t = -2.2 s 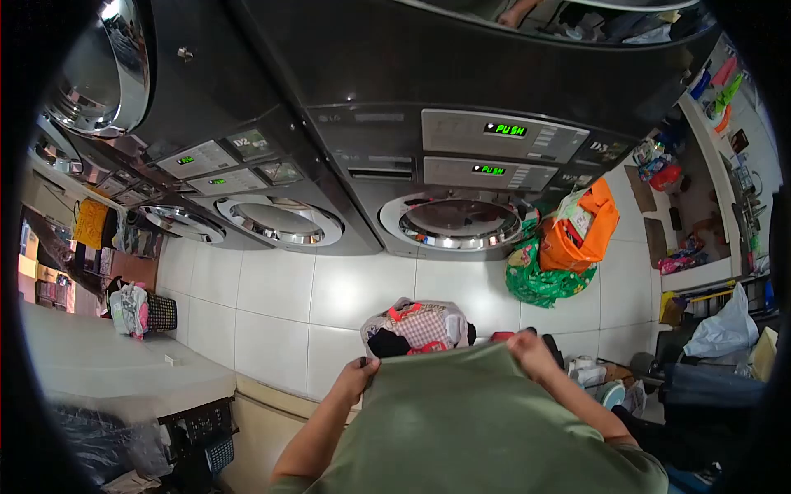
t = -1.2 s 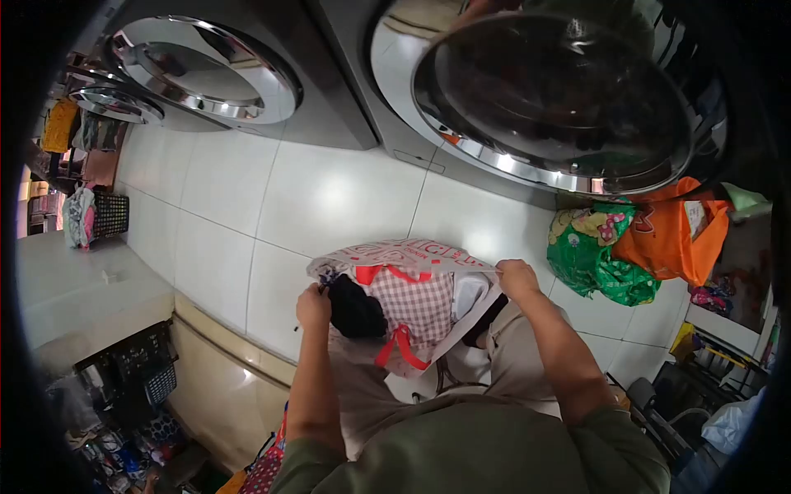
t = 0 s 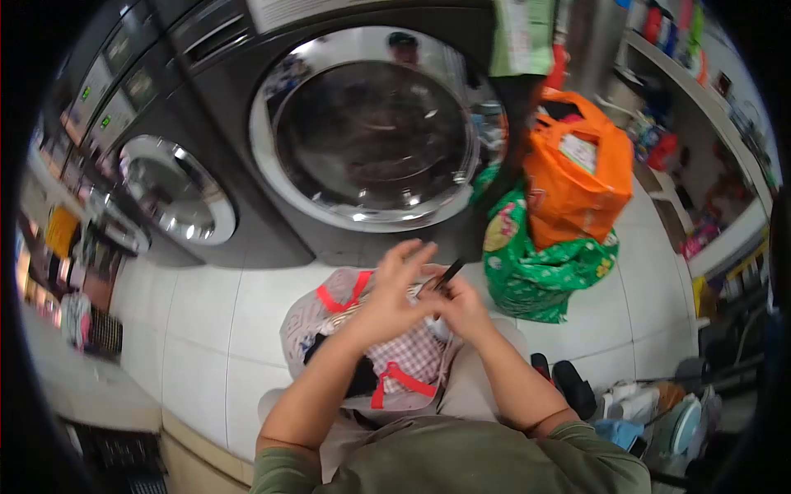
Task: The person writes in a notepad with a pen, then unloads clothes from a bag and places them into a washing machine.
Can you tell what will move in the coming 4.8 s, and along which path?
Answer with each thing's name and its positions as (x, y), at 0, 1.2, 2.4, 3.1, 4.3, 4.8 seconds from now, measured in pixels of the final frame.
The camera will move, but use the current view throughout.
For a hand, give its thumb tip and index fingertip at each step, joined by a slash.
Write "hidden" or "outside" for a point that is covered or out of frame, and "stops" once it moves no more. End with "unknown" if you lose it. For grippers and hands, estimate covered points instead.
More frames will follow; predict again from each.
black pen: (446, 277) hidden hidden (581, 348) (494, 350) (484, 367)
round washing machine door: (371, 133) (295, 260) (202, 237) stops
small red bag: hidden (528, 399) (511, 399) (537, 398) stops
small spiral notepad: hidden hidden hidden (529, 336) (456, 348) (452, 344)
left hand: (434, 292)/(429, 252) (315, 336)/(318, 318) (293, 343)/(284, 338) (417, 338)/(434, 348) (447, 349)/(454, 339) (436, 340)/(449, 336)
right hand: (426, 295)/(426, 275) (541, 431)/(544, 430) (487, 412)/(487, 412) (561, 359)/(559, 351) (474, 366)/(488, 365) (475, 380)/(476, 353)

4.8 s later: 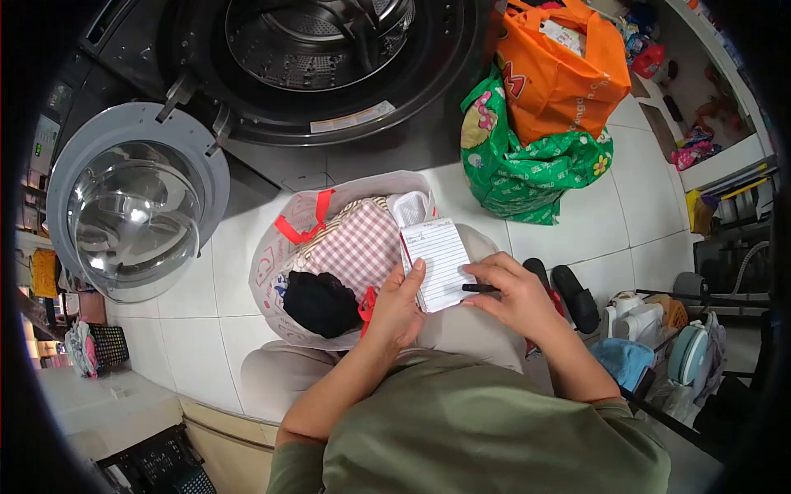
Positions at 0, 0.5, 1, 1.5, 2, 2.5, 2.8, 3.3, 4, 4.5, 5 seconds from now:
black pen: (481, 288) (463, 281) (473, 290) (484, 276) (488, 253) (516, 193) (551, 182) (484, 274) (521, 207) (465, 285) (515, 247)
small spiral notepad: (438, 263) (438, 259) (435, 264) (438, 265) (434, 274) (449, 290) (449, 292) (448, 280) (455, 293) (463, 316) (465, 310)
left hand: (418, 260)/(433, 252) (412, 258)/(433, 251) (425, 267)/(436, 257) (428, 276)/(434, 258) (425, 272)/(400, 233) (458, 279)/(459, 240) (447, 266)/(441, 251) (438, 261)/(432, 257) (445, 270)/(439, 260) (460, 298)/(459, 283) (454, 287)/(461, 291)
right hand: (472, 306)/(469, 272) (459, 306)/(464, 261) (457, 308)/(456, 269) (461, 293)/(458, 265) (489, 258)/(483, 243) (496, 215)/(499, 209) (529, 195)/(530, 195) (486, 262)/(485, 242) (527, 205)/(508, 211) (485, 290)/(494, 282) (550, 210)/(529, 225)

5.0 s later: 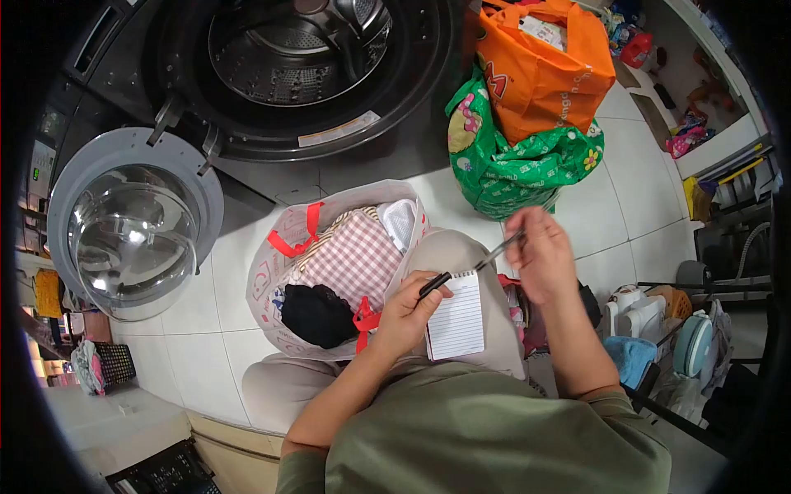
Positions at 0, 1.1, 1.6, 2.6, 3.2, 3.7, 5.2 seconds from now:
black pen: (499, 251) (498, 265) (510, 279) (514, 253) (516, 253) (515, 251) (506, 258)
small spiral notepad: (454, 316) (440, 307) (442, 309) stops
left hand: (440, 293)/(449, 297) (434, 284)/(403, 260) (442, 277)/(442, 273) (443, 277)/(437, 274) (443, 274)/(439, 274) (443, 274)/(439, 273) (428, 279)/(436, 274)
right hand: (533, 211)/(513, 227) (524, 212)/(498, 200) (465, 249)/(459, 261) (455, 245)/(466, 271) (457, 244)/(474, 270) (459, 243)/(475, 269) (439, 247)/(458, 275)

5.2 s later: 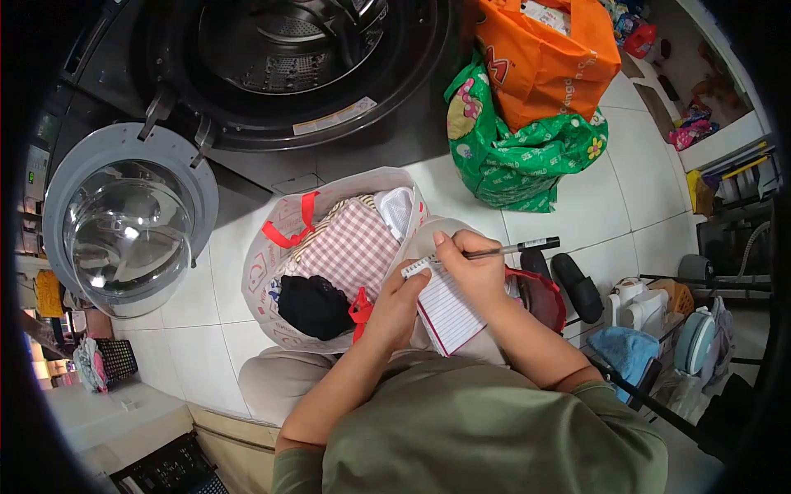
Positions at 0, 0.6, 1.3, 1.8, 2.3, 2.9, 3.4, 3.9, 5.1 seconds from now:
black pen: (507, 249) (508, 247) (503, 246) (507, 236) (528, 187) (482, 220) hidden hidden hidden
small spiral notepad: (445, 306) (444, 307) (444, 306) (445, 303) (493, 228) (478, 244) hidden hidden hidden
black garment: (314, 306) (314, 306) (314, 306) (314, 306) (314, 306) (314, 306) (314, 306) (288, 323) (320, 33)
left hand: (425, 271)/(434, 266) (426, 270)/(433, 265) (425, 270)/(432, 264) (425, 272)/(431, 263) (449, 216)/(448, 196) (405, 333)/(464, 261) (242, 463)/(243, 462) (198, 286)/(199, 278) (217, 253)/(222, 248)
right hand: (437, 238)/(457, 267) (442, 235)/(463, 264) (439, 236)/(463, 262) (446, 233)/(464, 261) (511, 211)/(512, 213) (484, 230)/(497, 230) (452, 192)/(454, 180) (279, 319)/(278, 308) (404, 203)/(400, 198)

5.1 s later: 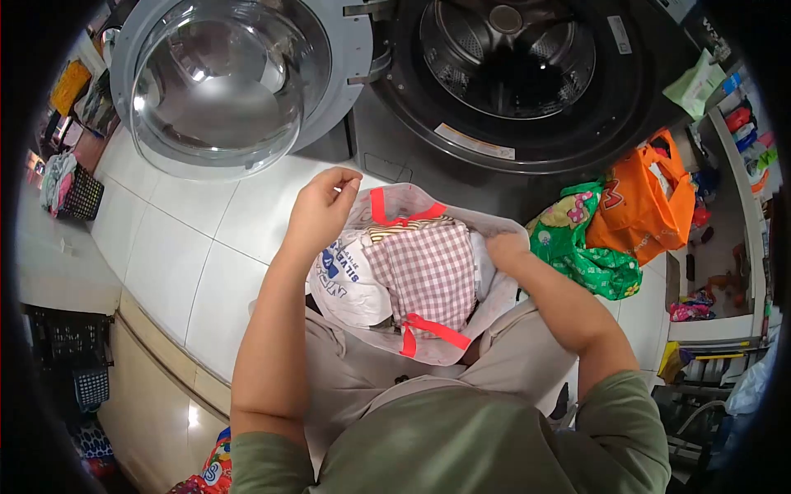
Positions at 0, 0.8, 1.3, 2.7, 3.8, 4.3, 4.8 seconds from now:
white mesh laundry pouch: (483, 256) (466, 226) (276, 214) (289, 291) stops
pink checkered garment: (426, 272) (426, 272) (427, 276) (457, 139) (452, 73) stops
brown and cream striped garment: (402, 227) (402, 227) (402, 227) (402, 227) (424, 270) (414, 164) (527, 40)
left hand: (355, 185)/(356, 183) (435, 206)/(431, 194) (242, 198)/(237, 188) (424, 217)/(417, 180) (290, 157)/(300, 146) (357, 158)/(361, 136) (265, 134)/(295, 140)
right hand: (496, 252)/(492, 245) (509, 213)/(491, 187) (454, 246)/(458, 229) (508, 16)/outside (427, 275)/(430, 271) (457, 131)/(443, 102) (579, 63)/(565, 55)

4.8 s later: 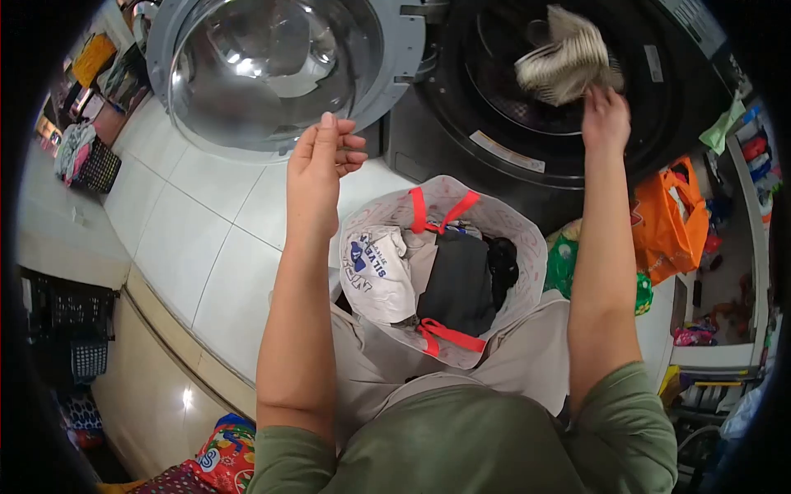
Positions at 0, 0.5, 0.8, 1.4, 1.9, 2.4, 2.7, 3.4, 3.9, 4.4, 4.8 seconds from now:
brown and cream striped garment: (569, 59) (531, 98) stops
white garment with blue print: (378, 272) (378, 271) (435, 202) (570, 95) stops
olive green garment: hidden hidden (374, 282) (374, 282) (422, 266) (449, 248) (510, 270) (442, 236) (501, 206) (565, 226) (583, 257)
left hand: (326, 117)/(352, 127) (333, 129)/(353, 139) (377, 151)/(385, 152) (350, 123)/(364, 133) (398, 231)/(393, 192) (442, 194)/(431, 193) (488, 268)/(501, 220) (443, 199)/(448, 197) (473, 304)/(473, 230) (455, 246)/(460, 224) (502, 254)/(500, 183)
right hand: (616, 87)/(604, 78) (382, 277)/(396, 274) (466, 174)/(460, 181) (422, 210)/(422, 203) (440, 244)/(428, 222) (484, 225)/(477, 219) (501, 189)/(488, 211) (453, 254)/(447, 239) (520, 187)/(520, 166) (617, 190)/(604, 175) (611, 214)/(589, 187)

